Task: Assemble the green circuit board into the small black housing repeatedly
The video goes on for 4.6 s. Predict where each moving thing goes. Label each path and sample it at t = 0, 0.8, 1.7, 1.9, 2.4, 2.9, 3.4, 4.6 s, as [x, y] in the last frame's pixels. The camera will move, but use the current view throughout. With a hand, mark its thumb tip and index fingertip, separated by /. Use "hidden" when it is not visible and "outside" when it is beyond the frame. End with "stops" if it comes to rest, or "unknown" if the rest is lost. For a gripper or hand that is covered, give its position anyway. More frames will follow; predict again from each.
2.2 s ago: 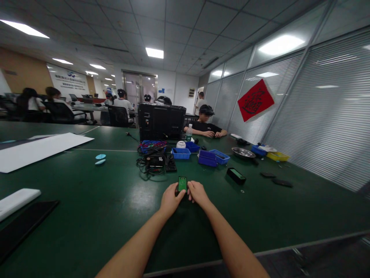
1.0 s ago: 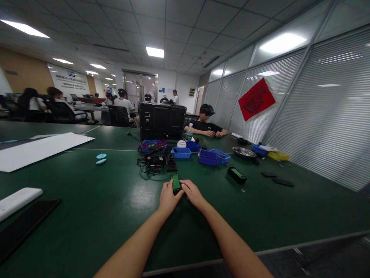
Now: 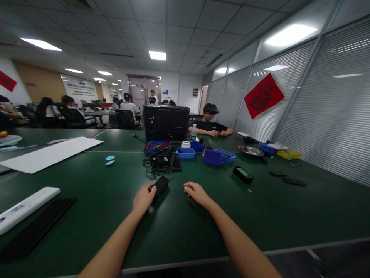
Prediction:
small black housing: [161, 185] [145, 185] [115, 181] [112, 181] [108, 181] [108, 180] [100, 173] [108, 180]
left hand: [155, 186]/[154, 186] [143, 191]/[140, 176] [114, 181]/[106, 180] [108, 182]/[105, 183] [113, 185]/[99, 181] [109, 185]/[99, 180] [104, 180]/[91, 172] [111, 184]/[101, 180]

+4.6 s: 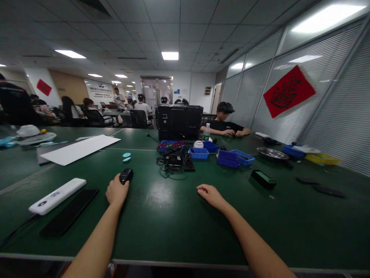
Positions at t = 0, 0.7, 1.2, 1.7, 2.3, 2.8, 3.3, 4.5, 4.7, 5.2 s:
small black housing: [126, 176] [146, 179] [164, 185] [184, 185] [201, 183] [222, 179] [228, 178] [211, 180] [208, 181] [210, 184]
left hand: [128, 179]/[119, 175] [149, 185]/[141, 175] [166, 196]/[161, 181] [188, 196]/[181, 185] [196, 197]/[198, 192] [193, 195]/[195, 190] stops
right hand: [199, 191]/[196, 190] [199, 191]/[196, 190] [199, 191]/[196, 190] [199, 191]/[196, 189] [200, 188]/[205, 176] [222, 184]/[228, 181] [228, 181]/[236, 180] [213, 187]/[214, 178] [204, 186]/[207, 179] [228, 180]/[233, 182]

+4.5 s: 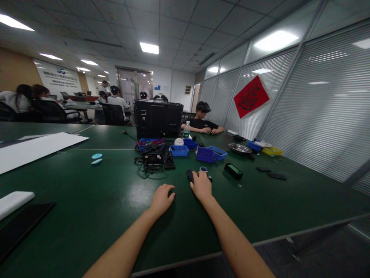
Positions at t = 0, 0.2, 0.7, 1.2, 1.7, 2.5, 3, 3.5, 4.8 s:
green circuit board: [205, 173] [205, 173] [204, 173] [203, 174] [201, 175] [202, 176] [201, 176] [192, 167] [190, 174]
right hand: [192, 182]/[193, 174] [183, 182]/[186, 175] [205, 175]/[209, 176] [204, 178]/[210, 175] [202, 177]/[207, 178] [203, 181]/[206, 177] [203, 180]/[206, 181] [194, 172]/[197, 171] [190, 178]/[194, 178]

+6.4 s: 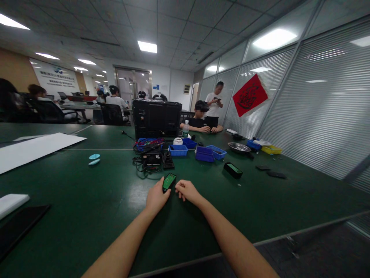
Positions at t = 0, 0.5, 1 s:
green circuit board: [168, 181] [157, 181] [132, 180]
small black housing: [169, 183] [159, 182] [133, 183]
left hand: [168, 189]/[163, 177] [160, 188]/[151, 178] [136, 186]/[125, 179]
right hand: [176, 187]/[177, 190] [184, 182]/[184, 185] [184, 182]/[184, 184]

